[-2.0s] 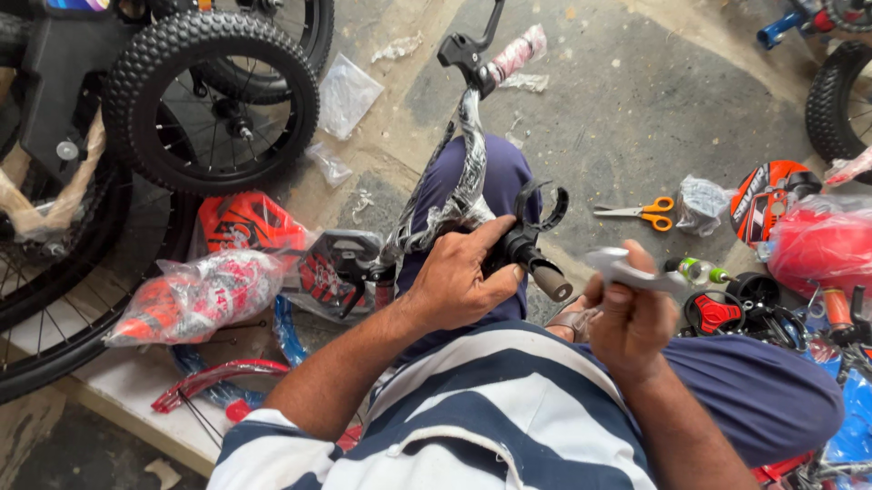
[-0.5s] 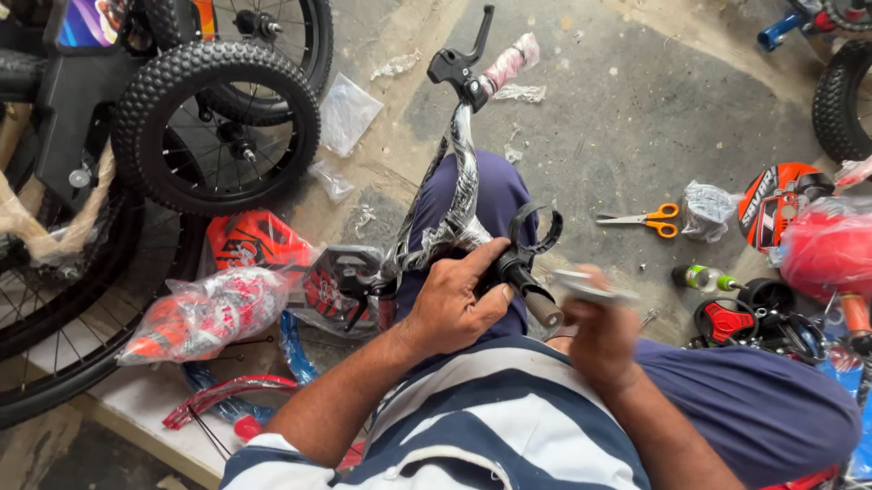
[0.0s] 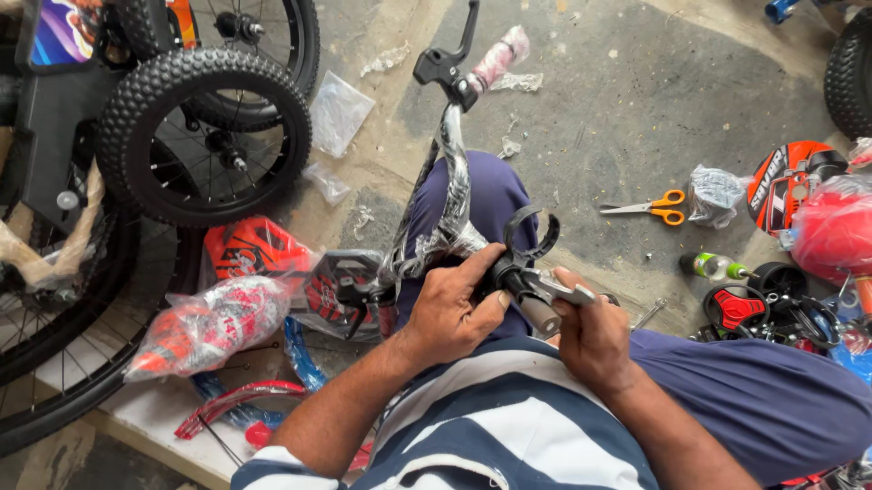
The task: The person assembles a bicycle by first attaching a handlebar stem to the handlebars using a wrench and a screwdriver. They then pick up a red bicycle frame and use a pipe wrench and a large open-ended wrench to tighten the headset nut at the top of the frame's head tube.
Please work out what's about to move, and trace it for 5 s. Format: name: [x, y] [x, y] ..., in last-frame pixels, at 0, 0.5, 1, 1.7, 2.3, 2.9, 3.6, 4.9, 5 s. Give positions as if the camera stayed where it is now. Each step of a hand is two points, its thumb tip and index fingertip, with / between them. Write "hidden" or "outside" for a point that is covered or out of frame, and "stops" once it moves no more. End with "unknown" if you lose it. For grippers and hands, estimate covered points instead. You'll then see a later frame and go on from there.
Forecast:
plastic-wrapped handlebar with stem and pink grips: [448, 233] [449, 234] [449, 235] [442, 234] [432, 234] [446, 232] [450, 228] [460, 234] [471, 225]
large open-ended steel wrench: [561, 290] [553, 286] [559, 283] [577, 263] [549, 257] [535, 299] [537, 307] [618, 248] [611, 234]
left hand: [501, 297]/[500, 251] [500, 299]/[499, 251] [504, 294]/[501, 247] [495, 285]/[491, 239] [488, 278]/[481, 231] [487, 260]/[510, 233] [481, 254]/[508, 235] [486, 288]/[478, 255] [477, 267]/[467, 238]
right hand: [562, 307]/[568, 277] [566, 298]/[565, 269] [569, 285]/[570, 257] [559, 270]/[552, 248] [561, 265]/[556, 241] [550, 304]/[553, 293] [546, 305]/[547, 295] [587, 258]/[584, 248] [594, 225]/[596, 216]

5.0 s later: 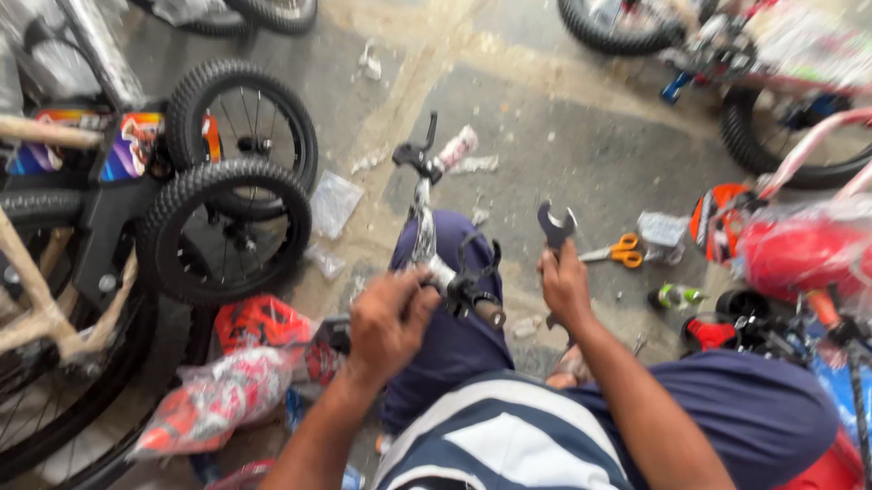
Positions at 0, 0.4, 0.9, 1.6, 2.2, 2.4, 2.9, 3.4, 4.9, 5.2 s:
plastic-wrapped handlebar with stem and pink grips: [425, 259] [410, 260] [458, 253] [611, 288] [598, 288] [591, 287] [606, 260] [631, 275] [605, 255] [614, 240]
large open-ended steel wrench: [557, 259] [524, 313] [542, 335] stops
left hand: [434, 293]/[424, 271] [416, 278]/[397, 251] [458, 292]/[443, 250] [555, 277]/[545, 247] [561, 309]/[561, 284] [567, 307]/[566, 289] [570, 271]/[542, 240] [585, 290]/[561, 252] [585, 263]/[567, 242] [582, 252]/[559, 228]
right hand: [547, 256]/[548, 248] [515, 297]/[524, 274] [539, 241]/[537, 227] [734, 274]/[712, 279] [724, 266]/[697, 278] [734, 271]/[698, 284] [763, 225]/[700, 241] [752, 248]/[702, 237] [780, 227]/[701, 236] [790, 198]/[709, 208]

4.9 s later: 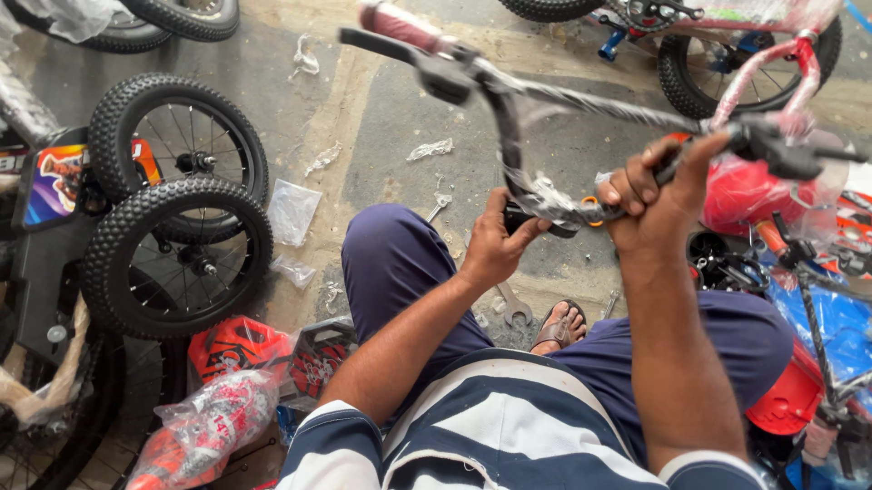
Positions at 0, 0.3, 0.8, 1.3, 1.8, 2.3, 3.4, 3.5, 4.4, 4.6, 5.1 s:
plastic-wrapped handlebar with stem and pink grips: [565, 207] [571, 190] [570, 187] [596, 198] [619, 196] [640, 191] [609, 225] [606, 230] [604, 218] [602, 216] [596, 228]
left hand: [547, 219]/[527, 200] [542, 207]/[516, 187] [538, 210]/[513, 186] [542, 212]/[527, 193] [513, 197]/[538, 213] [526, 215]/[547, 221] [567, 288]/[579, 199] [570, 291]/[587, 204] [599, 288]/[613, 258] [591, 280]/[607, 265] [576, 280]/[598, 232]
right hand: [728, 146]/[655, 169] [733, 115]/[657, 140] [566, 205]/[568, 176] [556, 190]/[562, 210] [585, 212]/[583, 227] [585, 198]/[591, 220] [642, 187]/[638, 223] [640, 191]/[634, 227] [622, 169]/[607, 198] [630, 164]/[619, 202] [647, 166]/[620, 203]

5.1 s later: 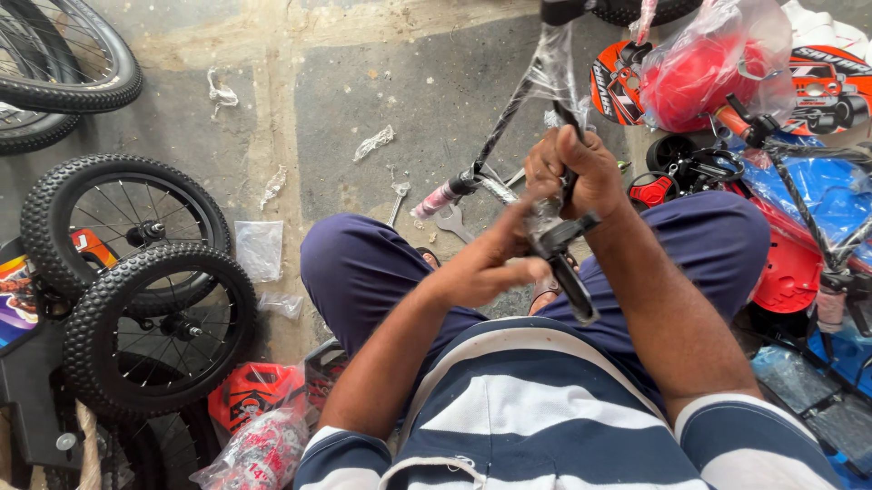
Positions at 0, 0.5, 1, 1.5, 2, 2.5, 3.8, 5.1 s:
plastic-wrapped handlebar with stem and pink grips: [545, 201] [538, 206] [410, 191] [280, 230] [231, 285] [307, 236] [309, 258] [318, 260]
red-handled screwdriver: hidden hidden hidden [672, 311] [655, 301] hidden [379, 316] [410, 314]
left hand: [535, 261]/[548, 206] [541, 266]/[563, 243] [474, 241]/[451, 228] [349, 296]/[320, 280] [297, 296]/[276, 294] [355, 284]/[324, 278] [364, 285]/[327, 295] [374, 285]/[332, 295]
right hand: [576, 128]/[564, 170] [589, 140]/[563, 170] [516, 162]/[493, 125] [687, 198]/[696, 192] [653, 295]/[664, 296] [644, 289]/[654, 288] [447, 314]/[415, 294] [451, 314]/[438, 296]

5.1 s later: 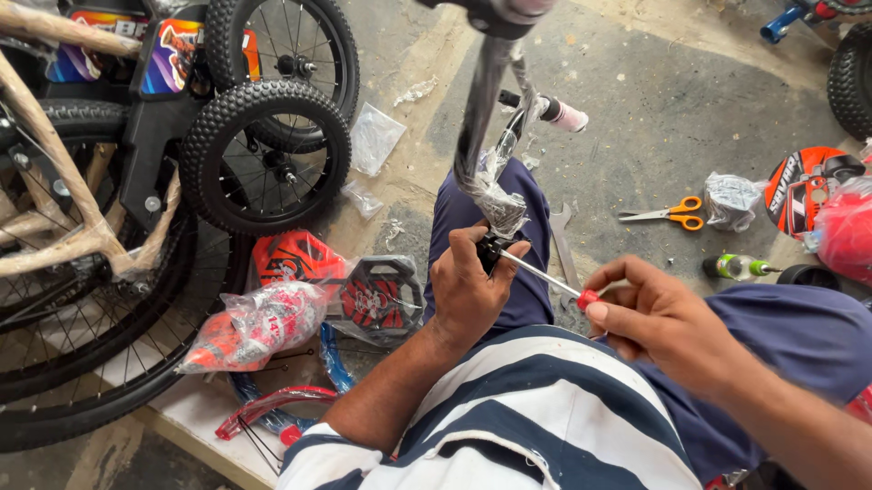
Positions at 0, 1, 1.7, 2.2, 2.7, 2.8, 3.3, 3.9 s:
red-handled screwdriver: [578, 295] [580, 298] [583, 300] [580, 300] [590, 296] [584, 301] [583, 298] outside
right hand: [591, 315]/[586, 292] [591, 326]/[592, 293] [598, 331]/[590, 305] [589, 327]/[581, 302] [594, 321]/[591, 291] [592, 326]/[591, 300] [592, 326]/[586, 298] [846, 386]/[861, 376]

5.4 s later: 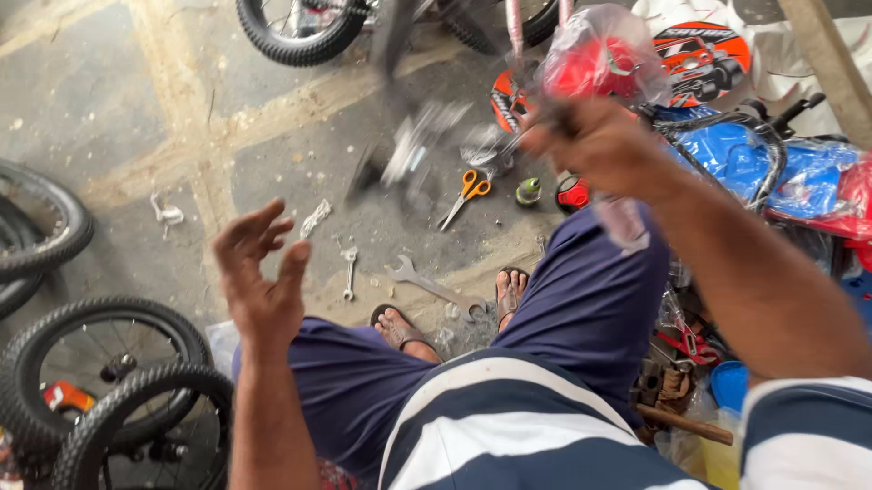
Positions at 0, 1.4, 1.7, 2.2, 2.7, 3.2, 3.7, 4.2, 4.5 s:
plastic-wrapped handlebar with stem and pink grips: [436, 136] [747, 156] stops
small green oil bottle with nozzle: [529, 191] [529, 191] [529, 191] [574, 198] [693, 356] [720, 397] [720, 342] [715, 313] [704, 303]
left hand: [306, 256]/[270, 233] [390, 289]/[375, 275] [386, 295]/[372, 282] [391, 288]/[374, 274] [406, 271]/[391, 253] [406, 268]/[390, 250] [395, 273]/[377, 257] [393, 277]/[375, 263] [391, 278]/[373, 264]
right hand: [537, 147]/[532, 143] [576, 215]/[583, 195] [533, 216]/[564, 183] [554, 213]/[578, 196] [653, 363]/[689, 355] [682, 390]/[719, 395] [682, 342]/[711, 343] [683, 307]/[725, 313] [674, 296]/[710, 300]

